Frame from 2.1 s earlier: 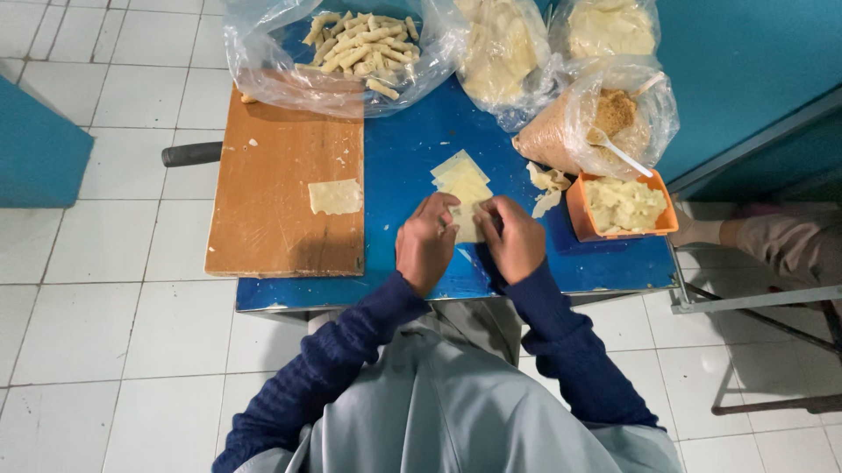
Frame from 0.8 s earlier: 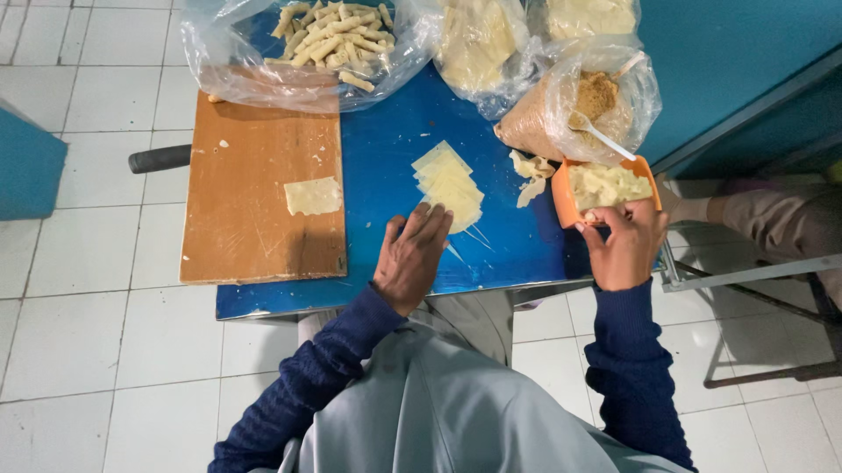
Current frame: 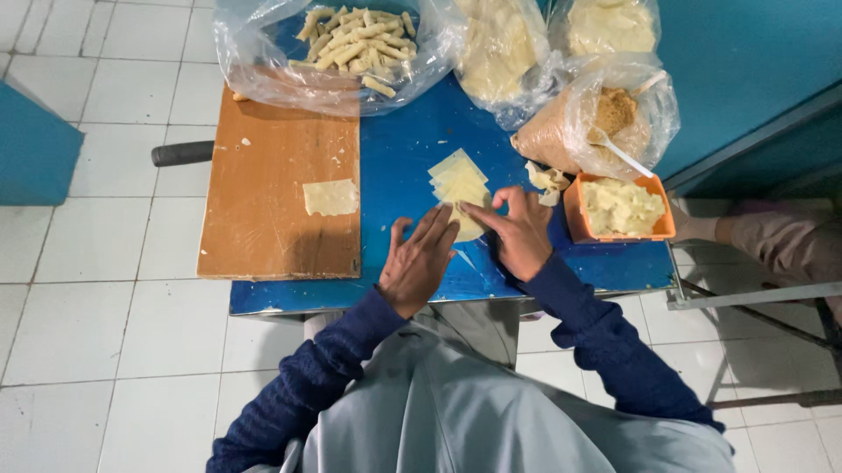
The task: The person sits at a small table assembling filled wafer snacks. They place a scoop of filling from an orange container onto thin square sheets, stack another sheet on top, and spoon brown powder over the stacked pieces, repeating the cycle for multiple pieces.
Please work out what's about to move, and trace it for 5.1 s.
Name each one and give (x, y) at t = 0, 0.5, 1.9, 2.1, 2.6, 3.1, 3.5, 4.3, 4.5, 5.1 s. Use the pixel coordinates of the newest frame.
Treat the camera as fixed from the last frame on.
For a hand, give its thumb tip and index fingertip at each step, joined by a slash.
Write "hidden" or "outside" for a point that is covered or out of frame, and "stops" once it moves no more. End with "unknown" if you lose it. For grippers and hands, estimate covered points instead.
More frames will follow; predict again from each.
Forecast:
left hand: (451, 254)/(455, 224) (453, 251)/(454, 232) (465, 259)/(454, 223) (465, 255)/(454, 215) (459, 209)/(450, 177) stops
right hand: (505, 234)/(462, 205) (515, 208)/(476, 183) (505, 182)/(473, 151) (508, 197)/(461, 179) (507, 180)/(476, 158) (584, 249)/(594, 220) (578, 238)/(592, 213) (488, 169)/(454, 154) (482, 163)/(444, 148) (500, 172)/(467, 148)

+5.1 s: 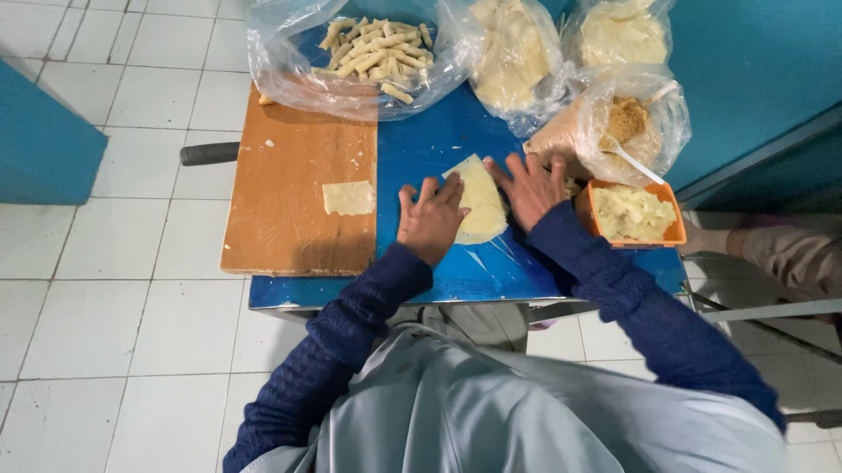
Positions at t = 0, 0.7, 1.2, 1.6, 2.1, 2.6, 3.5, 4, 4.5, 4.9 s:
white plastic spoon: (631, 162) (631, 162) (619, 158) (618, 162) (635, 161) (646, 159) (495, 223) (506, 216) (634, 143) (630, 148)
left hand: (466, 213)/(459, 183) (459, 252)/(464, 229) (451, 237)/(439, 224) (454, 235)/(449, 227) (451, 241)/(449, 217) (449, 240)/(443, 215) (451, 227)/(438, 203) (464, 226)/(448, 203) (449, 230)/(443, 201) (473, 235)/(459, 206)
right hand: (511, 179)/(479, 155) (514, 248)/(487, 216) (635, 169)/(645, 162) (637, 176)/(637, 168) (654, 175)/(653, 167) (670, 174)/(663, 167) (530, 222)/(520, 217) (540, 220)/(536, 215) (655, 164)/(655, 150) (506, 232)/(503, 220)

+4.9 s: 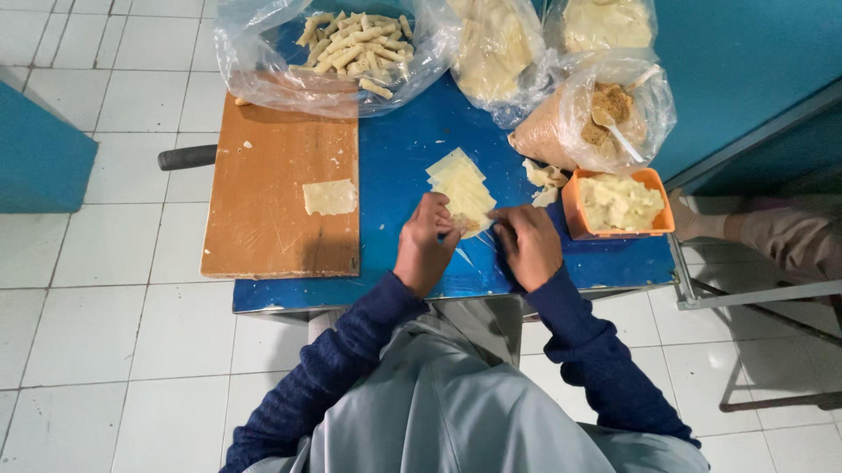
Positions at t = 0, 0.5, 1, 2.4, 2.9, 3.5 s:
left hand: (464, 230)/(448, 200) (462, 235)/(466, 218) (462, 244)/(468, 224) (457, 226)/(459, 220) (459, 217)/(459, 211) (456, 224)/(457, 213)
right hand: (497, 225)/(493, 213) (491, 225)/(495, 218) (493, 223)/(493, 210) (472, 226)/(472, 218) (470, 223)/(472, 214) (479, 227)/(469, 213)

